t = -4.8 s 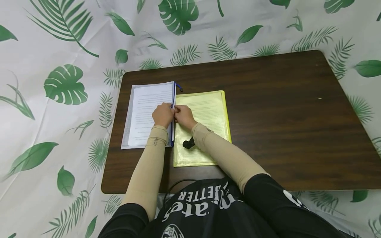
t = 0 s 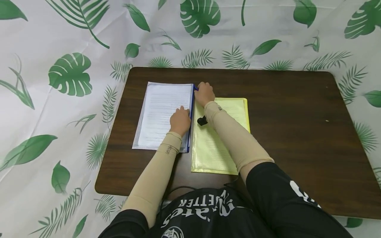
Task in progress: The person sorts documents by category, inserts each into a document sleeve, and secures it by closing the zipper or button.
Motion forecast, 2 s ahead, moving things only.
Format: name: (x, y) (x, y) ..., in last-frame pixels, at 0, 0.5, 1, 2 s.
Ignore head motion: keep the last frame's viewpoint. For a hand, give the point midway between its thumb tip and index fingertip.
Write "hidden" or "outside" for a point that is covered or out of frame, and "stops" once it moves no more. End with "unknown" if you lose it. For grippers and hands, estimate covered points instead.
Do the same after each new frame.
right hand: (198, 90) (196, 88) (193, 90) (191, 92)

